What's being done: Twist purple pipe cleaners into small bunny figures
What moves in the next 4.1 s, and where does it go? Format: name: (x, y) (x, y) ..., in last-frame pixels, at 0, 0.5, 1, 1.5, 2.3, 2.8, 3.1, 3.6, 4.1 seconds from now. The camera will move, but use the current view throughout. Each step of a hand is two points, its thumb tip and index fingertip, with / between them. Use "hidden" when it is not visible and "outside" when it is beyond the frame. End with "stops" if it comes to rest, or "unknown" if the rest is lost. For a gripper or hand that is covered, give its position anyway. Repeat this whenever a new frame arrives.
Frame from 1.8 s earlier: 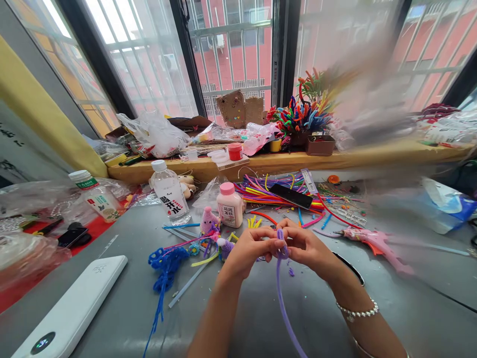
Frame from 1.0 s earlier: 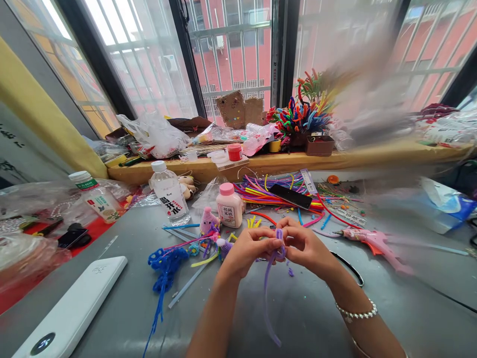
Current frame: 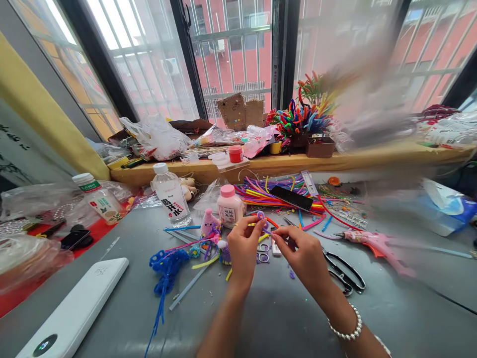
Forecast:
purple pipe cleaner: (265, 225) (269, 227) (279, 248) (275, 247) (276, 250) (276, 247) (275, 246) (276, 247) (278, 250)
left hand: (266, 221)/(263, 221) (269, 222)/(269, 223) (280, 236)/(281, 237) (279, 238)/(280, 241) (283, 240)/(283, 245) (284, 240)/(281, 243) (279, 240)/(278, 242) (281, 240)/(281, 242) (280, 241)/(281, 244)
right hand: (274, 236)/(273, 238) (273, 236)/(270, 239) (278, 240)/(277, 250) (278, 243)/(280, 248) (282, 243)/(284, 245) (279, 240)/(283, 243) (276, 239)/(277, 245) (275, 234)/(274, 243) (279, 236)/(280, 242)

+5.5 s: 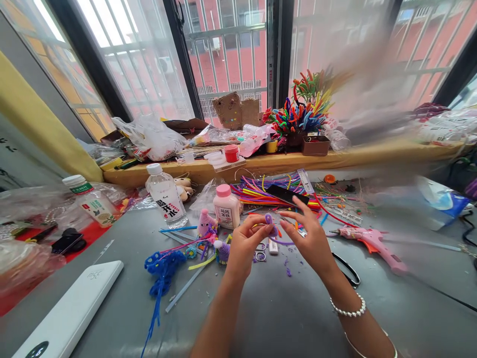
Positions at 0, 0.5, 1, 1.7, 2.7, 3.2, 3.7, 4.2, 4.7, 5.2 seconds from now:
purple pipe cleaner: (271, 228) (273, 226) (279, 228) (279, 240) (284, 233) (287, 239) (286, 238) (283, 231) (276, 230) (280, 232)
left hand: (273, 227)/(273, 223) (272, 226)/(267, 213) (274, 233)/(281, 217) (281, 234)/(277, 235) (287, 234)/(283, 238) (290, 240)/(285, 247) (291, 243)/(286, 246) (286, 238)/(282, 241) (282, 234)/(279, 242) (279, 235)/(278, 240)
right hand: (281, 223)/(278, 215) (282, 225)/(283, 226) (282, 229)/(283, 234) (285, 228)/(282, 236) (288, 222)/(289, 233) (291, 227)/(277, 235) (288, 225)/(283, 232) (289, 218)/(282, 226) (276, 240)/(277, 238) (280, 234)/(283, 238)

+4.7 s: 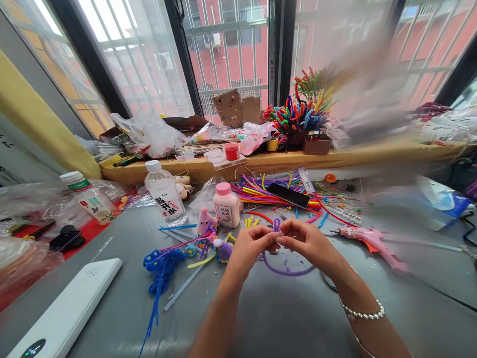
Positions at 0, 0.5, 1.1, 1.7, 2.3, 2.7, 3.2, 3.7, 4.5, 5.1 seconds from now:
purple pipe cleaner: (277, 229) (281, 231) (282, 235) (284, 225) (284, 221) (279, 221) (281, 221) (279, 227) (279, 229) (282, 239)
left hand: (283, 233)/(280, 240) (280, 233)/(278, 238) (276, 228)/(274, 234) (279, 233)/(279, 233) (284, 236)/(285, 230) (278, 235)/(282, 237) (281, 233)/(282, 234) (276, 229)/(279, 225) (277, 230)/(276, 226) (282, 242)/(280, 232)
right hand: (276, 239)/(278, 237) (281, 233)/(284, 236) (280, 233)/(283, 242) (281, 227)/(280, 233) (284, 220)/(280, 224) (282, 222)/(277, 226) (283, 224)/(280, 224) (278, 231)/(275, 229) (279, 229)/(278, 230) (280, 237)/(282, 242)

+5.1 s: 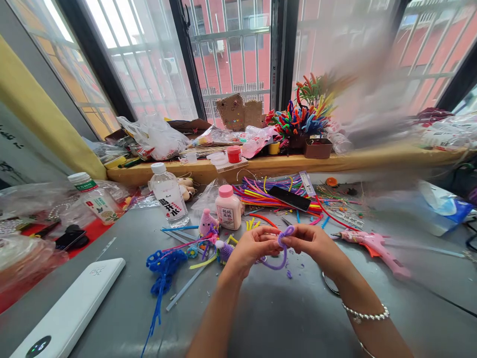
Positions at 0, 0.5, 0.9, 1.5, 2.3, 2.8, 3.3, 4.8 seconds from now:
left hand: (284, 244)/(281, 234) (286, 247)/(278, 238) (287, 247)/(279, 238) (283, 245)/(276, 237) (280, 236)/(269, 233) (281, 240)/(272, 233) (280, 234)/(276, 228) (271, 223)/(272, 226)

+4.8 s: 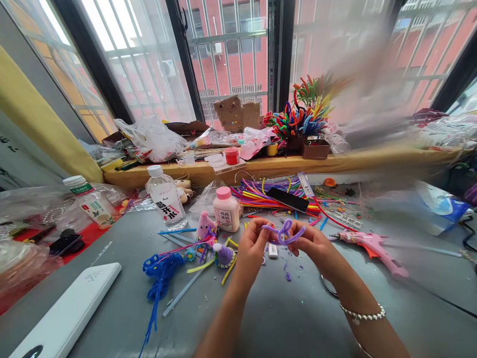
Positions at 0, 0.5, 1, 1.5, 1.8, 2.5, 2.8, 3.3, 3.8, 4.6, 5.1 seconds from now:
left hand: (268, 225)/(269, 228) (260, 227)/(259, 225) (283, 236)/(284, 239) (279, 237)/(278, 241) (277, 241)/(280, 241) (277, 231)/(278, 231) (275, 228)/(279, 229) (270, 226)/(271, 231) (270, 237)/(277, 230) (272, 239)/(278, 237) (272, 237)/(277, 234)
right hand: (288, 240)/(290, 242) (295, 236)/(299, 240) (287, 239)/(292, 243) (280, 238)/(285, 245) (283, 240)/(290, 249) (281, 233)/(284, 239) (280, 233)/(280, 238) (276, 233)/(275, 239) (277, 240)/(276, 245) (279, 241)/(284, 250) (277, 241)/(281, 249)

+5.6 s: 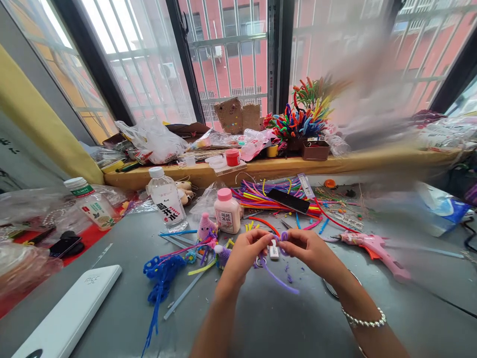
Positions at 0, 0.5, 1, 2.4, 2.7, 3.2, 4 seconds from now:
purple pipe cleaner: (282, 241) (278, 231) (278, 236) (277, 234) (278, 234) (280, 233) (280, 230)
left hand: (276, 236)/(275, 241) (268, 230)/(269, 232) (271, 232)/(274, 239) (267, 232)/(272, 228) (272, 232)/(273, 230) (276, 232)/(271, 227) (281, 234)/(276, 227)
right hand: (278, 244)/(281, 251) (277, 236)/(279, 243) (276, 239)/(276, 247) (277, 239)/(279, 245) (280, 234)/(279, 240) (280, 233)/(280, 238) (283, 231)/(276, 234)

